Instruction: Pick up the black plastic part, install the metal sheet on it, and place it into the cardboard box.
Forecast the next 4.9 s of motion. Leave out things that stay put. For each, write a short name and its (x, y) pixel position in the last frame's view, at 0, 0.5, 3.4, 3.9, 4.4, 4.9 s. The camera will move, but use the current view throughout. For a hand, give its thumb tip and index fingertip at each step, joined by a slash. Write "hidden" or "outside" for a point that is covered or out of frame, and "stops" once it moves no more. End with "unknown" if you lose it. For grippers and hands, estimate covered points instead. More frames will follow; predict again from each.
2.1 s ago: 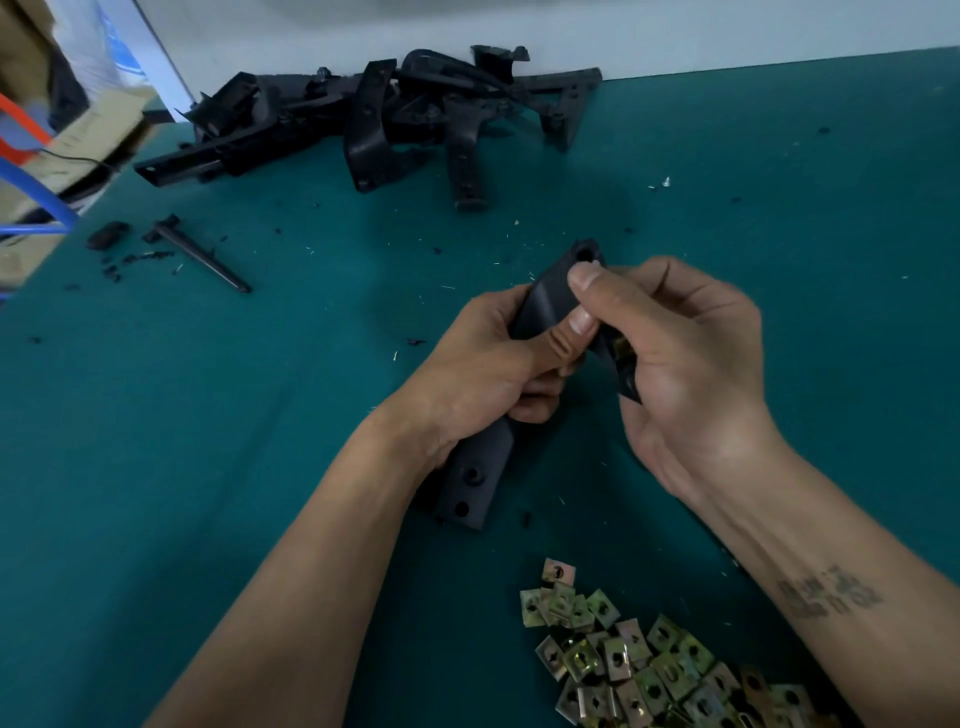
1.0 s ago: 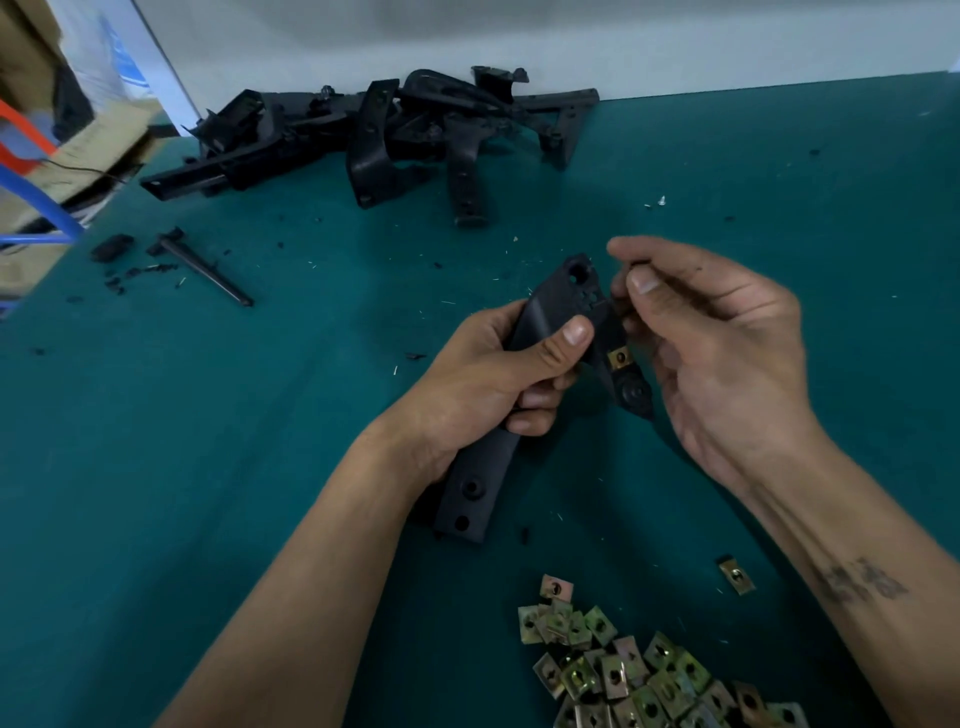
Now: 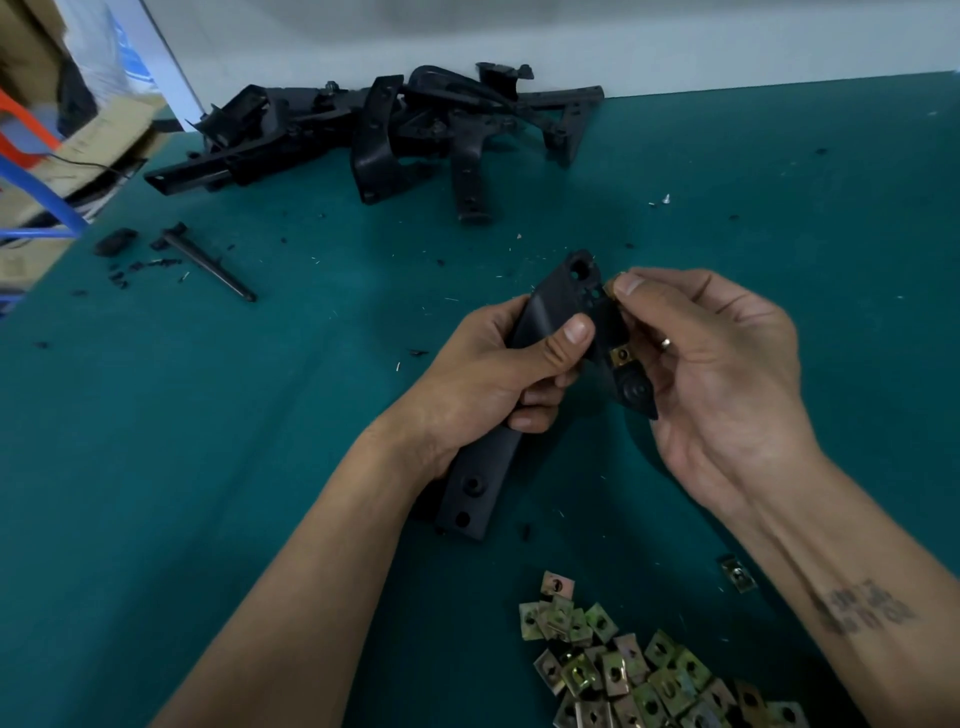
black L-shaped plastic part: (466, 158) (466, 158) (466, 158) (470, 138) (488, 176) (535, 318)
left hand: (588, 325)/(575, 343) (591, 326)/(576, 347) (549, 271)/(586, 267) (474, 273)/(488, 268) (469, 268)/(474, 254) (485, 237)/(543, 252)
right hand: (616, 287)/(632, 293) (615, 281)/(633, 295) outside (425, 179)/(476, 211) (469, 198)/(484, 185) (559, 340)/(540, 351)

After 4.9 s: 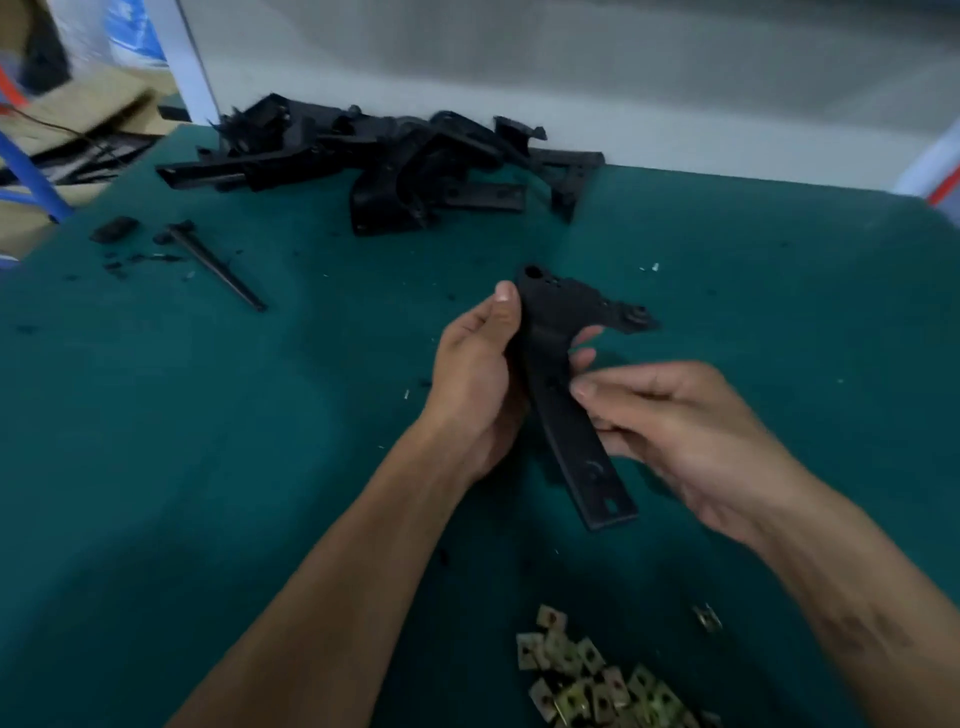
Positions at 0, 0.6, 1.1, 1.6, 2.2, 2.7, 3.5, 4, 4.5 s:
black L-shaped plastic part: (549, 368) (562, 408) (557, 380) (550, 372) (542, 371) (536, 366) (539, 371) (538, 369) (532, 373)
brass-colored metal clip: (706, 617) (716, 600) (617, 345) (599, 358) (600, 357) (601, 356) (602, 357) (603, 358) (585, 357)
left hand: (512, 289)/(561, 309) (584, 346)/(588, 349) (597, 350)/(584, 347) (578, 334)/(559, 340) (574, 333)/(555, 336) (568, 332)/(552, 334) (571, 332)/(552, 336) (566, 333)/(550, 335) (565, 329)/(544, 342)
right hand: (575, 393)/(558, 402) (706, 625)/(728, 618) (621, 354)/(620, 343) (618, 367)/(614, 348) (605, 356)/(626, 370) (610, 355)/(640, 374) (608, 355)/(637, 369) (639, 350)/(636, 372) (640, 358)/(611, 387)

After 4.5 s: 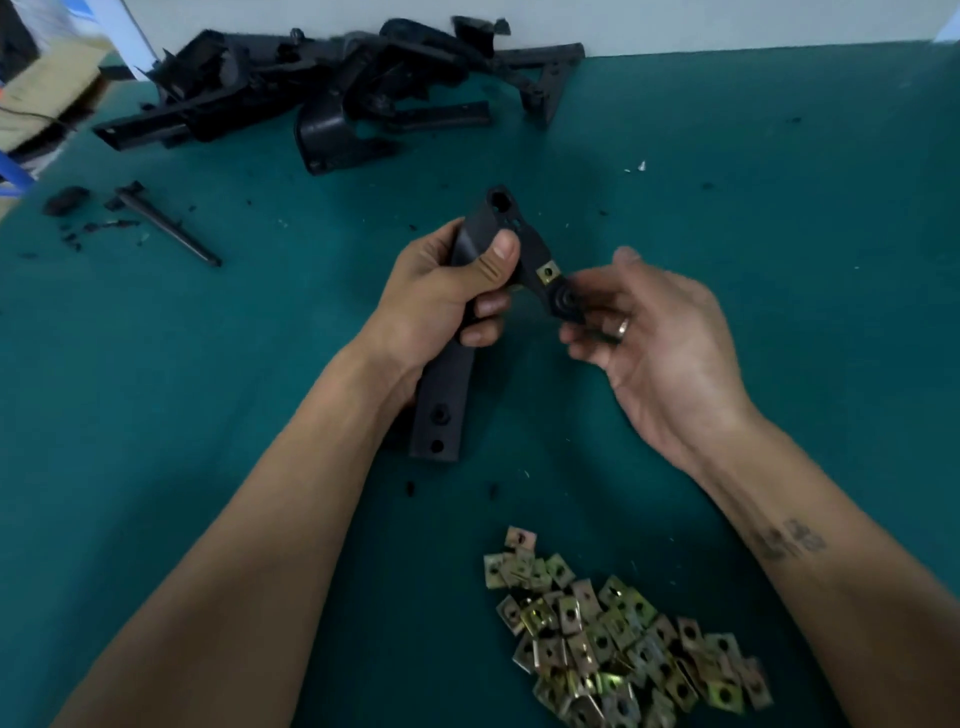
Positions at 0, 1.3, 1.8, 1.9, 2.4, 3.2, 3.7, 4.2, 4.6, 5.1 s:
black L-shaped plastic part: (468, 288) (475, 311) (476, 310) (476, 310) (475, 310) (476, 310) (476, 311) (480, 321) stops
brass-colored metal clip: (549, 272) (563, 290) (565, 289) (564, 290) (563, 289) (564, 290) (565, 289) (569, 302) (572, 309) (573, 312)
brass-colored metal clip: (521, 539) (550, 501) (567, 479) (560, 490) (552, 475) (545, 467) (546, 478) (616, 262) (561, 236) (561, 246)
left hand: (516, 240)/(497, 258) (512, 236)/(514, 263) (510, 239)/(513, 262) (510, 238)/(516, 260) (513, 236)/(518, 259) (514, 238)/(517, 270) (512, 236)/(519, 262) (525, 247)/(527, 275) (526, 252)/(542, 267) (529, 256)/(539, 268)
right hand: (606, 263)/(573, 299) (552, 509)/(553, 501) (580, 483)/(561, 470) (566, 491)/(548, 486) (562, 478)/(534, 465) (545, 491)/(536, 465) (555, 478)/(546, 472) (621, 275)/(607, 251) (571, 249)/(564, 233) (572, 242)/(560, 232)

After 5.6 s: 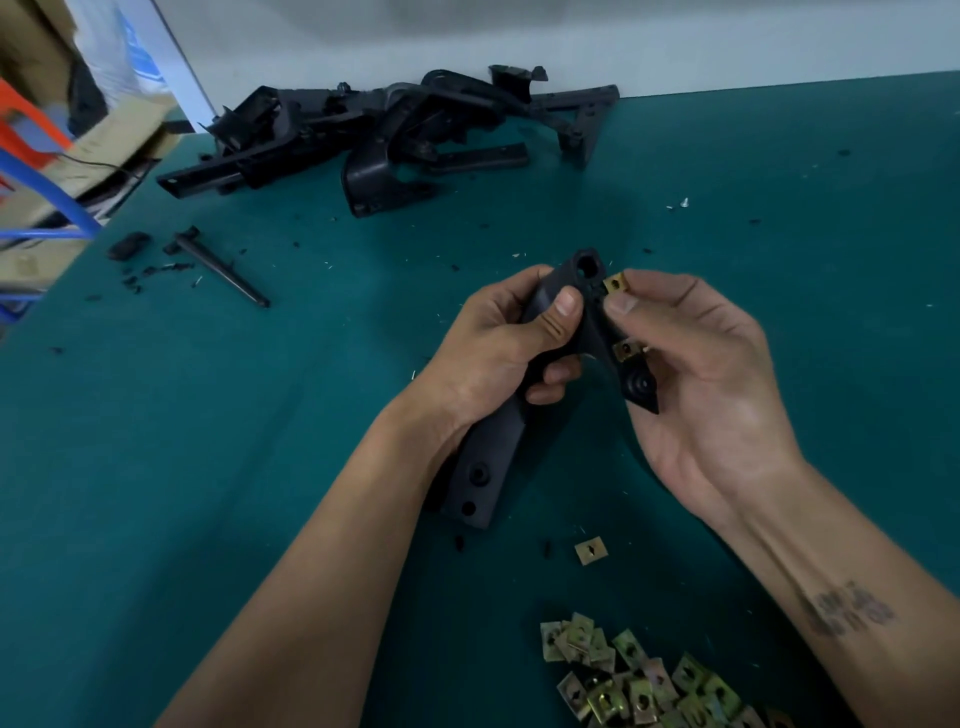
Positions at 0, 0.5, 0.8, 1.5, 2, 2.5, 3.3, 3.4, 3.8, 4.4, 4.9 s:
black L-shaped plastic part: (531, 365) (526, 362) (505, 322) outside outside hidden hidden hidden hidden hidden hidden
black L-shaped plastic part: (583, 123) (583, 123) (583, 123) (583, 123) (583, 123) (583, 123) (583, 123) (583, 123) (580, 110) (467, 227) (508, 292)
brass-colored metal clip: (626, 350) (619, 342) (570, 258) hidden outside hidden hidden hidden hidden hidden hidden
brass-colored metal clip: (614, 284) (590, 286) (519, 222) hidden outside hidden hidden hidden hidden hidden hidden
left hand: (580, 294)/(584, 297) (568, 291)/(584, 299) (505, 232)/(530, 251) outside outside outside (523, 295)/(552, 305) (517, 293)/(542, 304) (527, 284)/(540, 293) (531, 264)/(511, 220) (485, 264)/(543, 248)
right hand: (602, 312)/(616, 290) (573, 368)/(598, 297) (561, 338)/(566, 307) outside outside outside (617, 309)/(600, 305) (599, 255)/(578, 246) (554, 145)/(557, 151) (459, 183)/(465, 185) (586, 570)/(558, 523)

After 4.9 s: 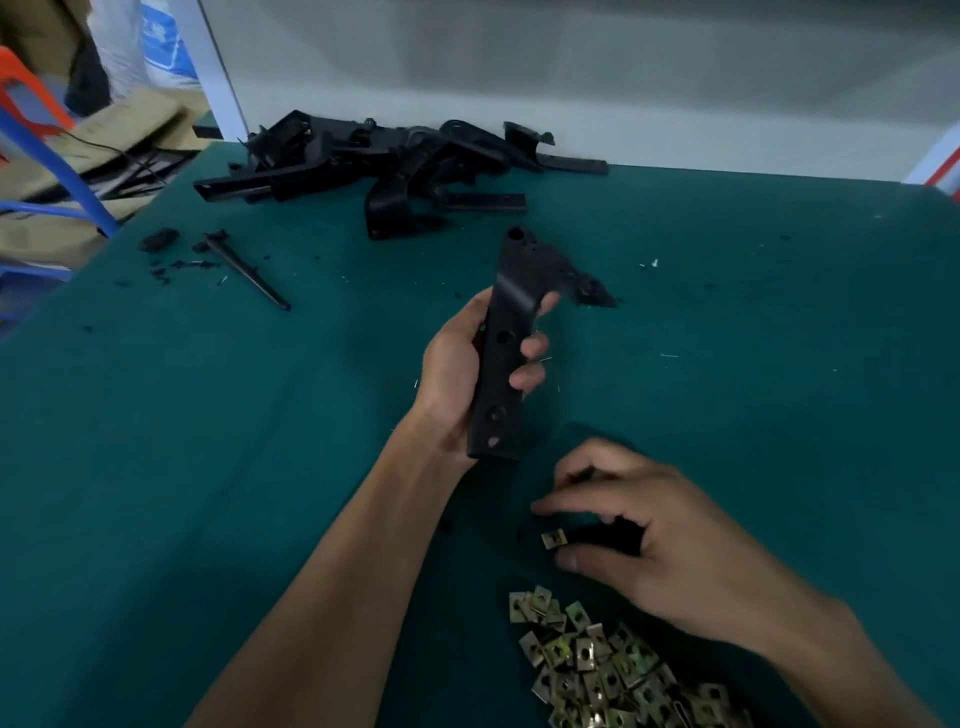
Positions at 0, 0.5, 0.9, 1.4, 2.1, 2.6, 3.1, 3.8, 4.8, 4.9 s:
black L-shaped plastic part: (507, 323) (522, 359) (540, 367) (554, 367) (548, 367) (546, 365) (536, 366) (536, 375) (544, 374) (545, 373)
brass-colored metal clip: (554, 537) (619, 377) (632, 364) (627, 356) (620, 343) (619, 342) (595, 343) (612, 346) (614, 354) (615, 355)
left hand: (491, 298)/(538, 290) (551, 326)/(558, 332) (577, 331)/(568, 353) (595, 331)/(575, 343) (589, 329)/(562, 349) (589, 331)/(566, 352) (571, 327)/(555, 352) (564, 312)/(549, 347) (563, 311)/(568, 358) (564, 311)/(565, 358)
right hand: (551, 552)/(532, 513) (623, 376)/(607, 361) (621, 366)/(607, 350) (634, 333)/(633, 331) (629, 337)/(633, 341) (626, 336)/(635, 349) (655, 341)/(609, 349) (619, 605)/(601, 578) (631, 329)/(627, 306) (633, 333)/(629, 313)

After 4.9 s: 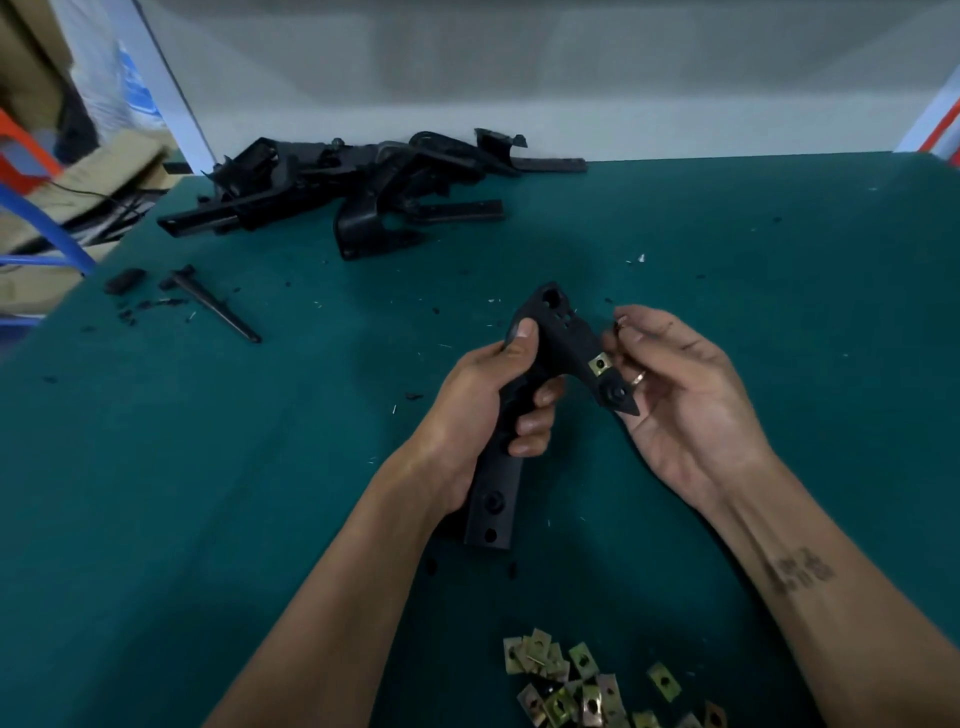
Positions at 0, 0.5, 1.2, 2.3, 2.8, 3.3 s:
black L-shaped plastic part: (518, 393) (519, 396) (527, 406) (534, 407) (521, 391) outside
brass-colored metal clip: (600, 363) (601, 368) (615, 385) (622, 394) (597, 345) outside
brass-colored metal clip: (618, 326) (628, 331) (619, 322) (606, 331) (554, 302) outside
left hand: (540, 321)/(544, 372) (543, 327)/(527, 375) (558, 335)/(579, 362) (567, 339)/(584, 375) (530, 309)/(562, 346) outside
right hand: (619, 338)/(611, 316) (629, 341)/(624, 325) (621, 329)/(611, 303) (608, 329)/(623, 340) (638, 317)/(581, 330) outside

